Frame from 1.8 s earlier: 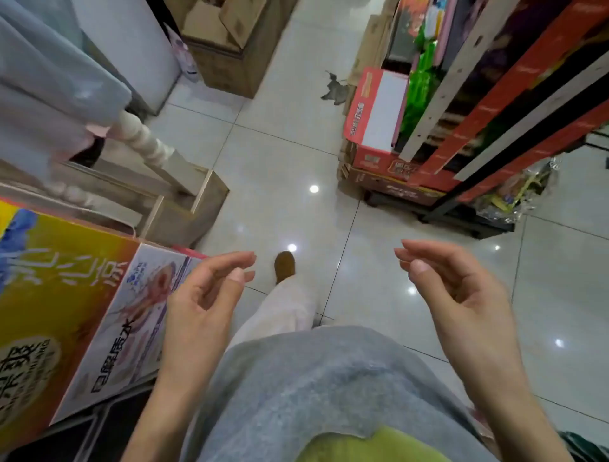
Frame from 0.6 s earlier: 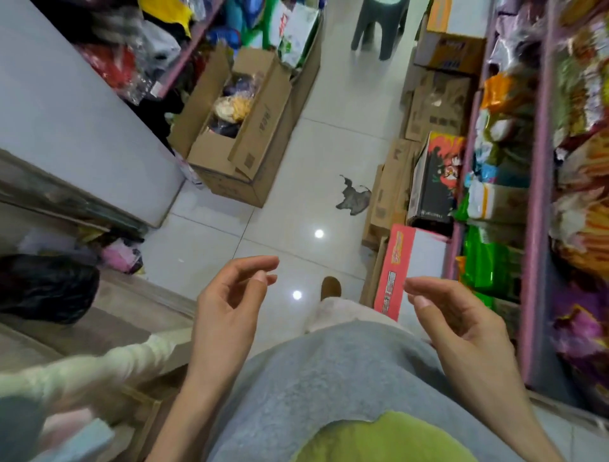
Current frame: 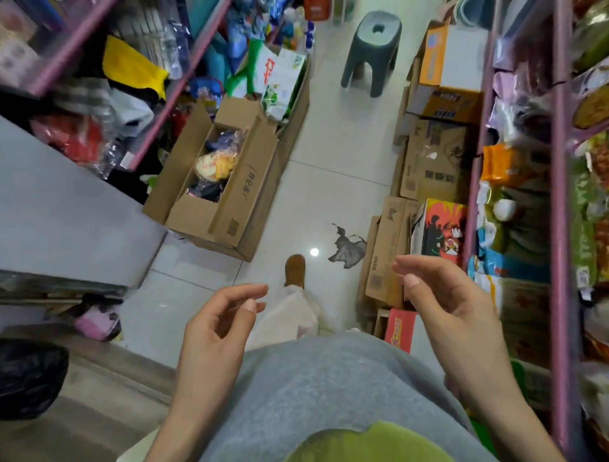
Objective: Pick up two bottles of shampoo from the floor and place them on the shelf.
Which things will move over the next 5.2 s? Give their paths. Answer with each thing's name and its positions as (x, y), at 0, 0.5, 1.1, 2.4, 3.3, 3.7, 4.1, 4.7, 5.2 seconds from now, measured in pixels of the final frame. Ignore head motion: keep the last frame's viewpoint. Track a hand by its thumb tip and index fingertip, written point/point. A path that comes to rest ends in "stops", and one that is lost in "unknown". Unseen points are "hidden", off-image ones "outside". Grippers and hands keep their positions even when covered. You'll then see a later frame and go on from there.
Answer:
left hand: (252, 301)/(266, 290) (235, 85)/(247, 74) outside outside outside outside outside outside outside
right hand: (410, 277)/(396, 260) (370, 127)/(361, 110) outside outside outside outside outside outside outside

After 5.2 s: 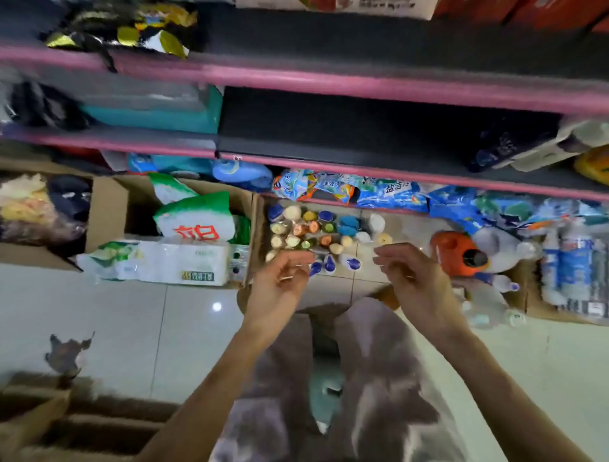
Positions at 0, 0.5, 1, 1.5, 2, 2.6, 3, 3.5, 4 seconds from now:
white pump shampoo bottle with pink flower label: (315, 268) (317, 267) (317, 267) (316, 272) (310, 276) (321, 250) (323, 235) (341, 245) (340, 249)
white pump shampoo bottle with lemon label: (350, 263) (351, 262) (352, 263) (357, 269) (390, 235) (461, 122) (454, 96) (458, 82) (458, 82)
left hand: (303, 269)/(315, 258) (319, 270)/(315, 258) (318, 274)/(318, 267) (320, 275)/(320, 267) (315, 274)/(309, 267) (333, 239)/(327, 236) (340, 223)/(336, 217) (343, 231)/(342, 220) (341, 230)/(344, 221)
right hand: (388, 264)/(373, 255) (347, 264)/(351, 254) (355, 275)/(354, 271) (354, 276)/(360, 277) (406, 272)/(409, 272) (478, 218)/(476, 218) (437, 191)/(429, 184) (324, 257)/(331, 243) (321, 264)/(329, 247)

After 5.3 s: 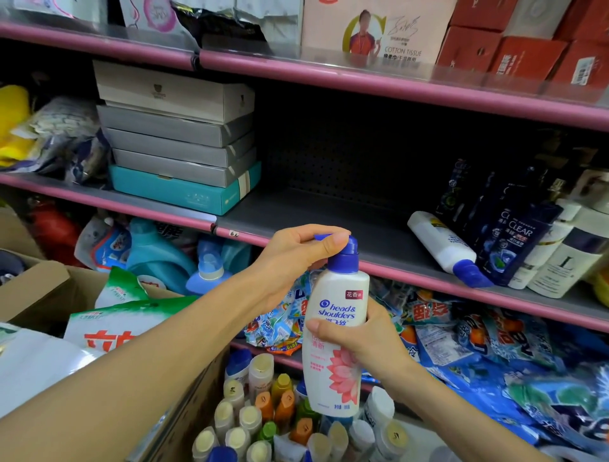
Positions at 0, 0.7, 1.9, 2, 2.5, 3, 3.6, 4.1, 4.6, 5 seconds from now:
white pump shampoo bottle with pink flower label: (335, 333) (313, 187) (288, 153) stops
white pump shampoo bottle with lemon label: (445, 246) (445, 246) hidden hidden hidden hidden (429, 238) (425, 236) (402, 231) (360, 250)
left hand: (343, 237)/(351, 232) (326, 231)/(283, 184) (299, 184)/(273, 171) (298, 182)/(274, 170) (300, 181)/(275, 170) (296, 176)/(284, 169) (392, 236)/(391, 233) (399, 276)/(400, 271) (425, 263)/(403, 209) (378, 292)/(364, 234)
right hand: (309, 329)/(321, 306) (287, 176)/(298, 170) (282, 123)/(301, 104) (282, 123)/(299, 109) (289, 131)/(298, 132) (309, 150)/(319, 146) (425, 257)/(446, 231) (431, 254)/(452, 235) (431, 217)/(423, 225) (404, 214)/(371, 242)

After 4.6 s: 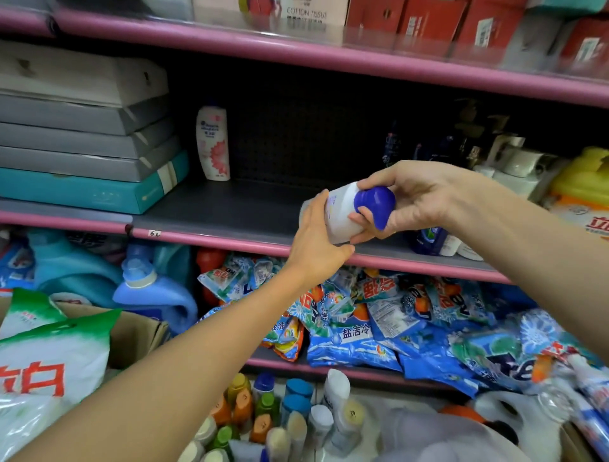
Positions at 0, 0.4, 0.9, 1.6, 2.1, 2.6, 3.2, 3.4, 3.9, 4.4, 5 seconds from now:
white pump shampoo bottle with lemon label: (343, 211) (277, 250) (152, 397) (136, 388) (143, 390) (122, 392) (143, 227) (162, 146) (187, 149) (194, 143) (203, 140)
left hand: (354, 242)/(329, 188) (299, 281)/(281, 219) (186, 381)/(226, 368) (191, 371)/(222, 365) (184, 383)/(231, 366) (168, 363)/(225, 353) (212, 274)/(166, 233) (221, 189)/(158, 151) (224, 191)/(182, 169) (222, 174)/(187, 161) (226, 167)/(191, 151)
right hand: (351, 194)/(347, 203) (307, 192)/(280, 227) (206, 259)/(199, 268) (179, 256)/(182, 281) (189, 257)/(201, 283) (178, 278)/(181, 303) (164, 210)/(185, 186) (159, 140)/(183, 119) (175, 113)/(186, 106) (189, 107)/(204, 91) (198, 102)/(208, 79)

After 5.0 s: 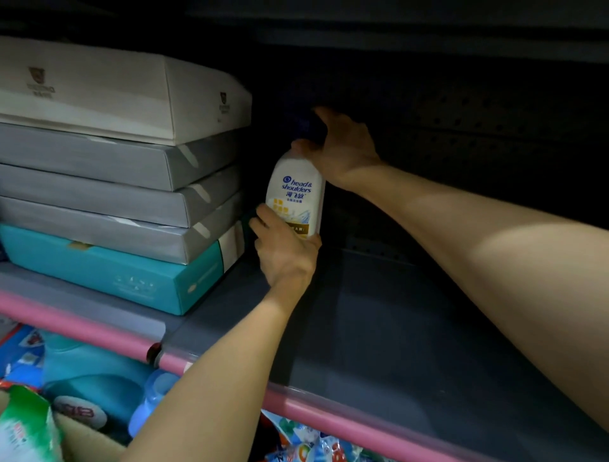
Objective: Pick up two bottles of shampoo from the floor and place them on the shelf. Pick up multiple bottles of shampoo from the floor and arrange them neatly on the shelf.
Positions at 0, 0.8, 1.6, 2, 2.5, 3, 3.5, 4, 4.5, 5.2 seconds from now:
white shampoo bottle with wide blue flip cap: outside outside outside outside outside outside outside outside outside (561, 426)
left hand: (319, 234)/(270, 208) (303, 241)/(273, 227) (297, 247)/(273, 232) outside outside outside outside outside outside (532, 415)/(485, 446)
right hand: (294, 136)/(311, 103) (289, 242)/(304, 232) (316, 257)/(324, 241) outside/(331, 415) outside outside outside unknown

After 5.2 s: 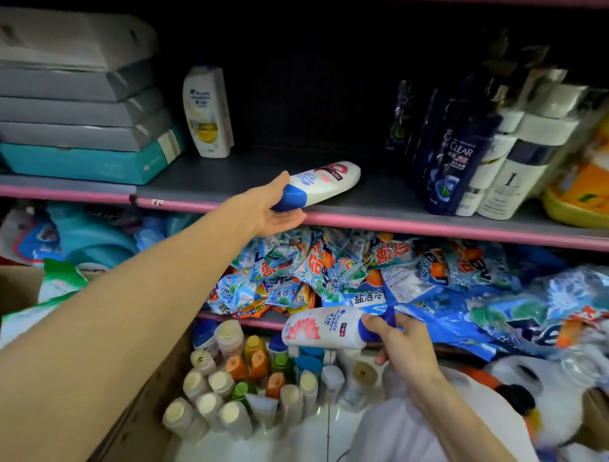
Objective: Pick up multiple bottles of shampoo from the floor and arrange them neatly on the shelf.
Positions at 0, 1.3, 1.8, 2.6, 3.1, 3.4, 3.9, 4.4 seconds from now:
white pump shampoo bottle with pink flower label: (333, 328) (278, 341) (237, 291) (176, 115) (186, 114) (190, 111) (189, 110) (196, 118)
left hand: (295, 175)/(293, 202) (276, 376)/(266, 313) (253, 323)/(226, 274) (210, 140)/(174, 131) (220, 153)/(186, 139) (222, 150)/(190, 135) (222, 147)/(189, 133) (202, 155)/(195, 137)
right hand: (364, 316)/(369, 330) (306, 305)/(309, 319) (261, 268)/(268, 266) (162, 95)/(174, 80) (176, 97)/(187, 84) (184, 90)/(198, 78) (190, 106)/(202, 96) (204, 153)/(215, 148)

